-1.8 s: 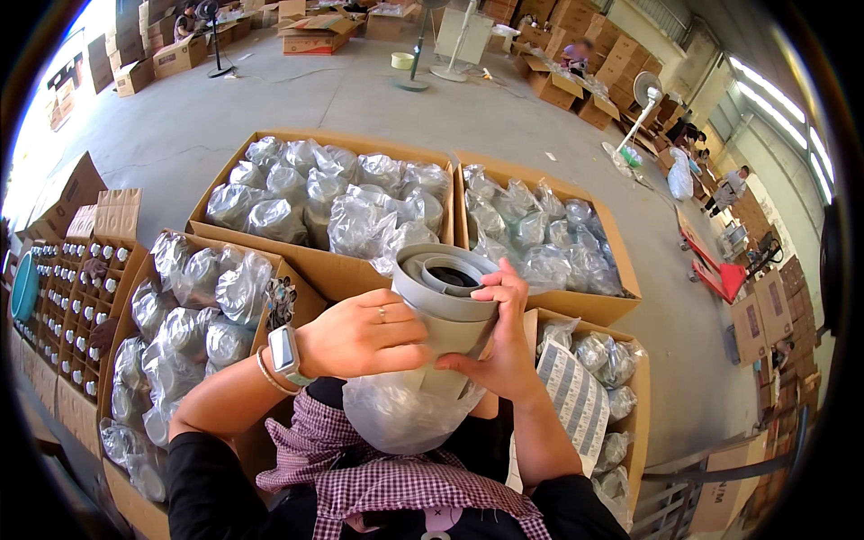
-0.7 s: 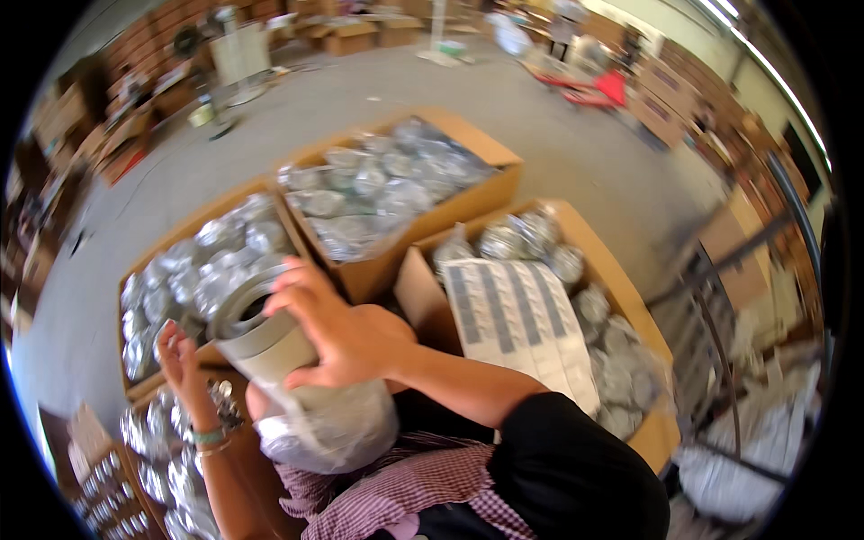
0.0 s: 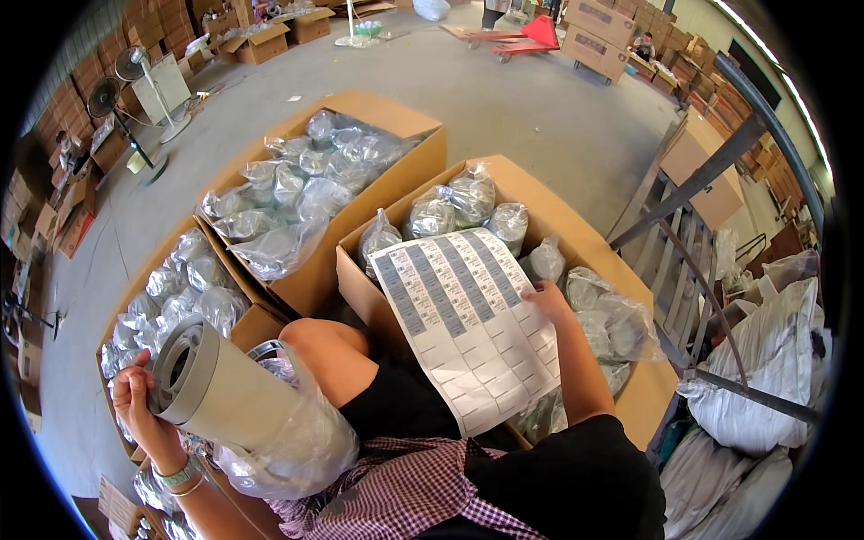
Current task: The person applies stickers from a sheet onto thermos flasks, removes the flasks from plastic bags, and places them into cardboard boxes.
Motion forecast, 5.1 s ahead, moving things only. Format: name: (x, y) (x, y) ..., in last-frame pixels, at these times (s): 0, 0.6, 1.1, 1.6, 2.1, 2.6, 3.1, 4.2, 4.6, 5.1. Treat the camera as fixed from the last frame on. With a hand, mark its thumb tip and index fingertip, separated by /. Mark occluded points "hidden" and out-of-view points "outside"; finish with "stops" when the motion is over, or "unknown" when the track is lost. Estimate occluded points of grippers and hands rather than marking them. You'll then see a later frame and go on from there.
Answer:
beige flask in clear plastic bag: (250, 408) (256, 428) (256, 428) (256, 428) (256, 428) (256, 428) (256, 428) (246, 406) (257, 394) (258, 392)
sheet of barcode stickers: (470, 327) (298, 247) (258, 267) (280, 279) (285, 272) (332, 257) (450, 305) (421, 311) stops
grey and white barcode sticker: hidden hidden (286, 247) (312, 250) (298, 258) (397, 249) (452, 245) (223, 375) (224, 365) (225, 363)
left hand: (130, 367)/(141, 374) (314, 321)/(293, 268) (303, 263)/(288, 202) (303, 261)/(305, 236) (303, 266)/(305, 237) (311, 291)/(299, 237) (219, 346)/(207, 346) (189, 401)/(181, 319) (238, 382)/(181, 319) (241, 376)/(179, 319)
right hand: (524, 296)/(530, 285) (385, 209)/(373, 168) (296, 235)/(271, 218) (321, 240)/(313, 228) (312, 242)/(304, 242) (391, 217)/(391, 209) (452, 238)/(457, 234) (231, 368)/(240, 330) stops

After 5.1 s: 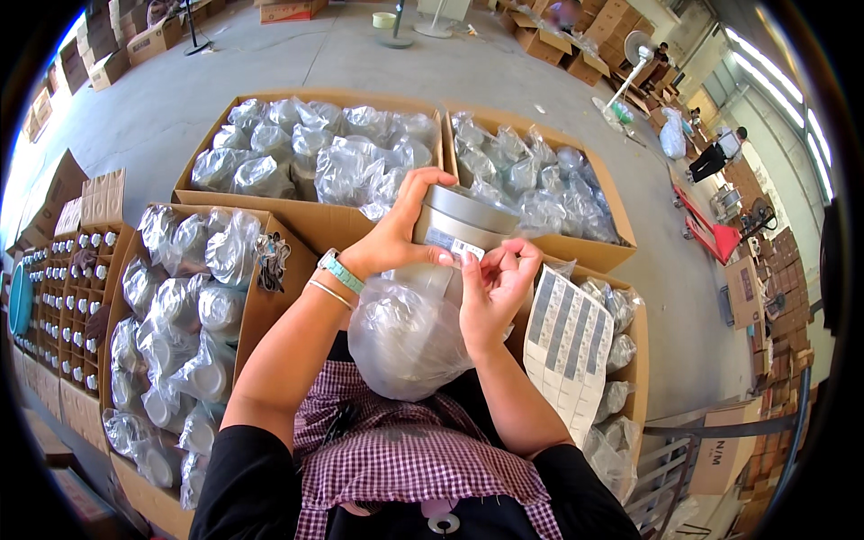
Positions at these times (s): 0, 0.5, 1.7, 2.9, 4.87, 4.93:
beige flask in clear plastic bag: (435, 289) (436, 290) (427, 287) (367, 337) (454, 214) (446, 215)
grey and white barcode sticker: (456, 247) (445, 251) (433, 256) hidden hidden hidden
left hand: (454, 268)/(453, 178) (446, 246)/(440, 191) (418, 211)/(429, 195) (265, 389)/(261, 379) (179, 305)/(181, 306) (175, 319)/(177, 318)
right hand: (466, 253)/(503, 242) (468, 245)/(520, 215) (471, 293)/(481, 270) (448, 365)/(433, 373) (520, 260)/(503, 251) (515, 258)/(501, 246)

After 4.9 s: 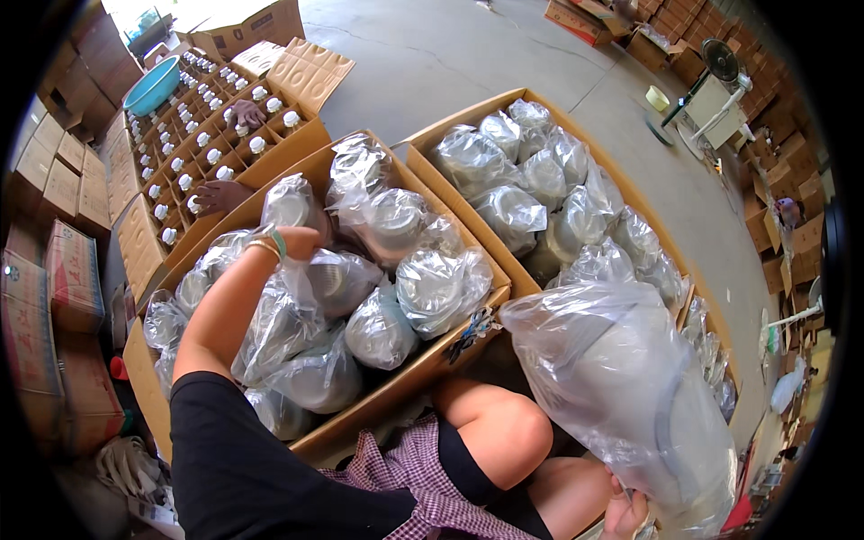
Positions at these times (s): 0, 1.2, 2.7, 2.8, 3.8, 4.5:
beige flask in clear plastic bag: (632, 398) (360, 253) hidden hidden hidden hidden
pink flask in clear plastic bag: (335, 281) (120, 284) (576, 514) (577, 511) (602, 513) (612, 518)
black and gold brand sticker: hidden hidden hidden hidden (622, 483) (636, 498)
left hand: (309, 255)/(312, 253) (83, 344)/(83, 332) (561, 527)/(616, 477) (560, 522)/(616, 479) (608, 479)/(623, 481) (642, 486)/(659, 490)
right hand: (641, 491)/(642, 467) (402, 291)/(389, 268) (594, 514)/(618, 480) (585, 516)/(617, 484) (624, 490)/(685, 445) (626, 486)/(687, 442)

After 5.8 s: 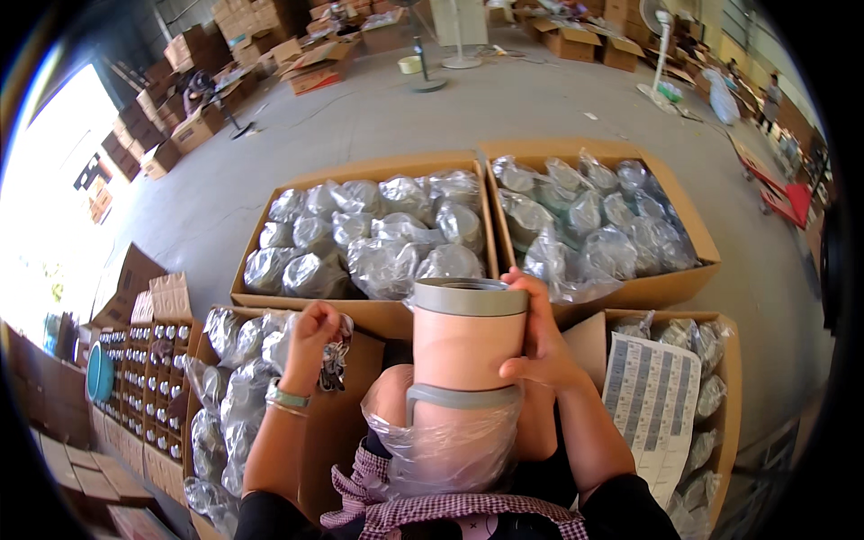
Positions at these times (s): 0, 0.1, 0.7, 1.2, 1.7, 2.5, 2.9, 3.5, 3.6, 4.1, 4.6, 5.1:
pink flask in clear plastic bag: (462, 385) (454, 387) (477, 397) (443, 406) (441, 406) (448, 396) (441, 400) (451, 423) (459, 422) (464, 427) (474, 434) (478, 416)
sheet of barcode stickers: (648, 416) (648, 416) (648, 416) (648, 416) (648, 416) (648, 416) (648, 416) (648, 416) (648, 416) (648, 416) (648, 416) (623, 430)
black and gold brand sticker: (331, 331) (338, 363) hidden hidden hidden hidden hidden hidden hidden hidden hidden hidden
small blue and white sticker: hidden hidden hidden (426, 344) (421, 374) (368, 362) (349, 354) hidden hidden hidden hidden hidden
left hand: (343, 318)/(337, 322) (340, 352)/(333, 342) (399, 342)/(443, 353) (453, 456)/(425, 428) (403, 379)/(403, 358) (367, 352)/(358, 352) (351, 358)/(340, 347) (335, 343)/(320, 324) (334, 335)/(321, 319) (313, 329)/(298, 288) (395, 240)/(392, 220) (459, 307)/(449, 302)
right hand: (502, 375)/(510, 279) (494, 375)/(506, 276) (591, 315)/(543, 307) (474, 363)/(475, 270) (457, 361)/(471, 300) (460, 378)/(486, 302) (459, 378)/(487, 298) (422, 369)/(449, 310) (429, 372)/(460, 312) (427, 381)/(460, 325) (437, 379)/(481, 321) (646, 447)/(671, 419)

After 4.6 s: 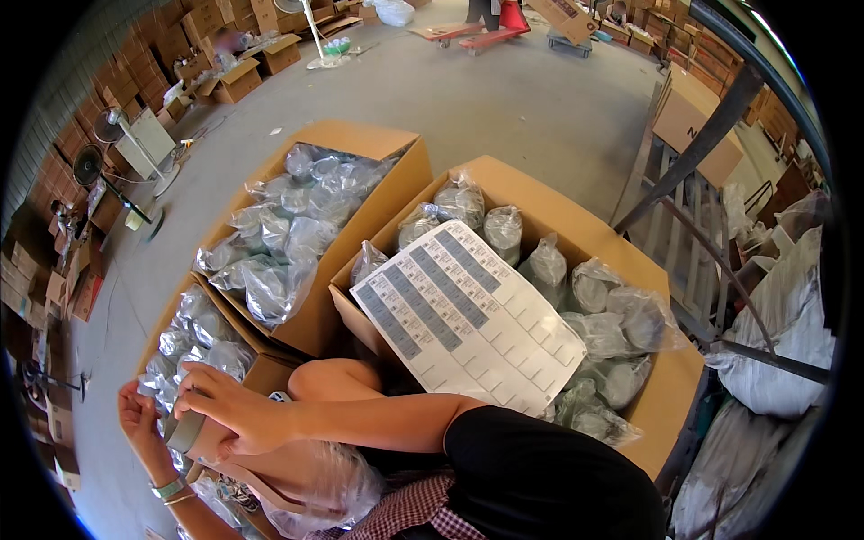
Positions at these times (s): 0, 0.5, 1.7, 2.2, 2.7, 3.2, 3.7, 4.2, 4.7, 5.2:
pink flask in clear plastic bag: (273, 466) (266, 449) (255, 440) (243, 440) (241, 442) (244, 438) (238, 437) (236, 440) (229, 445) (202, 472)
sheet of barcode stickers: (467, 320) (457, 329) (473, 330) (482, 329) (479, 332) (488, 324) (492, 323) (490, 318) (433, 279) (323, 363)
left hand: (152, 396)/(146, 385) (173, 409)/(187, 406) (229, 410)/(209, 400) (230, 411)/(210, 404) (232, 412)/(212, 406) (232, 413)/(211, 405) (233, 417)/(211, 409) (234, 418)/(213, 411) (244, 417)/(223, 410) (217, 400)/(233, 402)
right hand: (223, 453)/(179, 408) (493, 317)/(484, 281) (500, 315)/(500, 315) (505, 309)/(498, 310) (504, 324)/(491, 318) (499, 308)/(497, 311) (507, 310)/(506, 309) (506, 305)/(502, 303) (458, 276)/(455, 274) (346, 366)/(335, 347)

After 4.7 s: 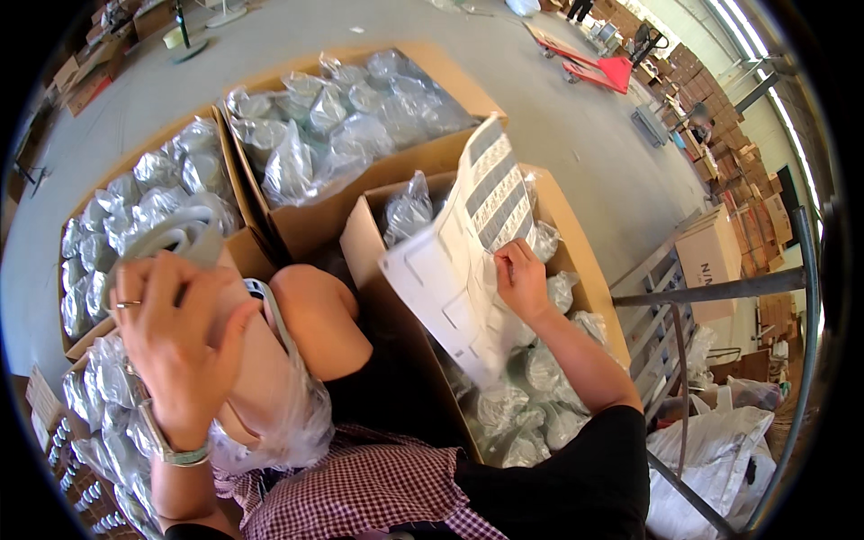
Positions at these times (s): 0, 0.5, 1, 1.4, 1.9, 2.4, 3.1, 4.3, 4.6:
pink flask in clear plastic bag: (236, 348) (208, 411) (159, 446) (159, 446) (159, 446) (159, 446) (134, 444) (151, 420) (142, 430)
sheet of barcode stickers: (466, 250) (357, 279) (317, 325) (300, 390) (296, 397) (489, 319) (497, 259) (273, 457) (273, 457)
grey and white barcode sticker: hidden hidden hidden hidden hidden hidden hidden (115, 276) (147, 324)
left hand: (240, 300)/(214, 278) (247, 269)/(233, 273) (204, 326)/(203, 309) (175, 387)/(201, 339) (173, 379)/(163, 364) (219, 363)/(219, 335) (236, 344)/(221, 329) (209, 312)/(199, 281) (209, 318)/(192, 276)
right hand: (499, 262)/(500, 259) (361, 289)/(358, 263) (332, 300)/(321, 274) (262, 338)/(266, 312) (260, 331)/(257, 315) (435, 227)/(433, 200) (525, 174)/(538, 156) (124, 259)/(104, 263) (193, 393)/(170, 357)

